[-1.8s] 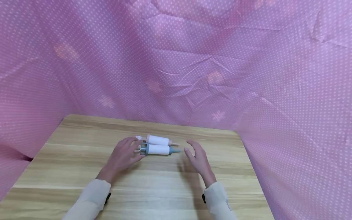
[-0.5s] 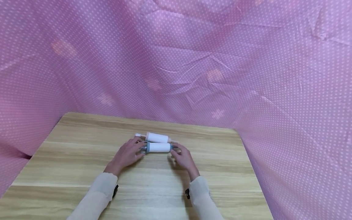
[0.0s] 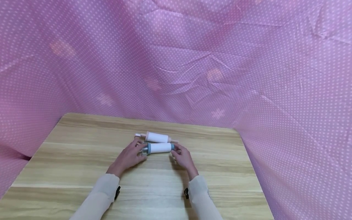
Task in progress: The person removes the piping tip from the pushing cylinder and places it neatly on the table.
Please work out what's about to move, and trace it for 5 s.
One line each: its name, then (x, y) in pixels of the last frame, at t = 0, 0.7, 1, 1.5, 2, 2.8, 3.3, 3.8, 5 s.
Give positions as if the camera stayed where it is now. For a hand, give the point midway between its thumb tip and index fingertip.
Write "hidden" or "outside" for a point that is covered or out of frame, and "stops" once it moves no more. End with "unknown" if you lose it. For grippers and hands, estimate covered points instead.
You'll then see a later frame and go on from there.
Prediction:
left hand: (145, 150) (148, 148) (149, 148) (148, 150) (146, 150) (147, 146) (146, 143) (145, 140) (145, 140)

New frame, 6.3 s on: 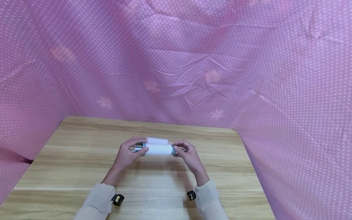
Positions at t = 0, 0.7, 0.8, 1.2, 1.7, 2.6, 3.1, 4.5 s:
white piping cylinder with blue trim: (157, 149) (157, 150) (157, 151) (155, 151) (152, 151) (146, 157) (144, 158) (141, 158)
left hand: (145, 145) (145, 145) (145, 145) (144, 145) (142, 145) (134, 151) (133, 153) (130, 152)

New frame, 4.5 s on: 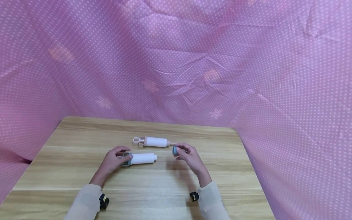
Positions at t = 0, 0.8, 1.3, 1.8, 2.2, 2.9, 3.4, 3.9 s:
white piping cylinder with blue trim: (141, 159) (132, 157) stops
blue screw ring: (175, 151) (173, 149) (171, 150) (166, 151) (165, 150) (165, 150) (164, 150) (162, 149)
blue piping tip: hidden hidden (180, 151) (177, 152) (176, 152) (174, 151) (171, 151) (168, 151)
left hand: (129, 152) (143, 146) (153, 149) (161, 150) (163, 151) (163, 150) (161, 149) (159, 149)
right hand: (173, 147) (172, 147) (169, 148) (165, 149) (163, 149) (163, 149) (165, 151) (169, 150)

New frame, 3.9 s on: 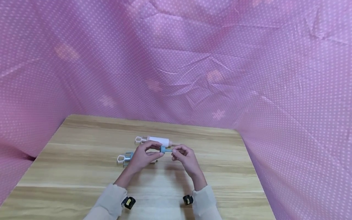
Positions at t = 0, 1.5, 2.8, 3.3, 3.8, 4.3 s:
blue piping tip: (169, 151) (168, 151) (158, 150) stops
right hand: (170, 151) (167, 150) (164, 150) stops

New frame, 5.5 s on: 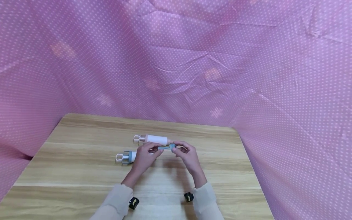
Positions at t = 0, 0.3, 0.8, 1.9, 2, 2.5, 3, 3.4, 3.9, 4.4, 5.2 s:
blue screw ring: (172, 147) (176, 148) (180, 151) (186, 155) (185, 155) (184, 157) (185, 158) (183, 159) stops
blue piping tip: (164, 147) (166, 148) (168, 151) (172, 153) (172, 153) (172, 156) (173, 157) (173, 158) stops
left hand: (160, 148) (161, 149) (164, 151) (168, 153) (168, 153) (168, 154) (169, 156) (169, 157) (168, 160) (168, 155) (154, 138)
right hand: (171, 146) (174, 148) (177, 150) (181, 154) (182, 154) (180, 157) (180, 157) (179, 158) (179, 159) (179, 157) (176, 147)

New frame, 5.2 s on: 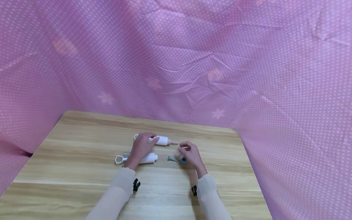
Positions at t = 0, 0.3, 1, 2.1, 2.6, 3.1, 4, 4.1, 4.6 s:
left hand: (155, 137) (149, 134) (148, 134) (148, 132) (149, 133) (149, 136) (146, 140) stops
right hand: (177, 147) (174, 142) (168, 139) (170, 138) (173, 139) (174, 142) stops

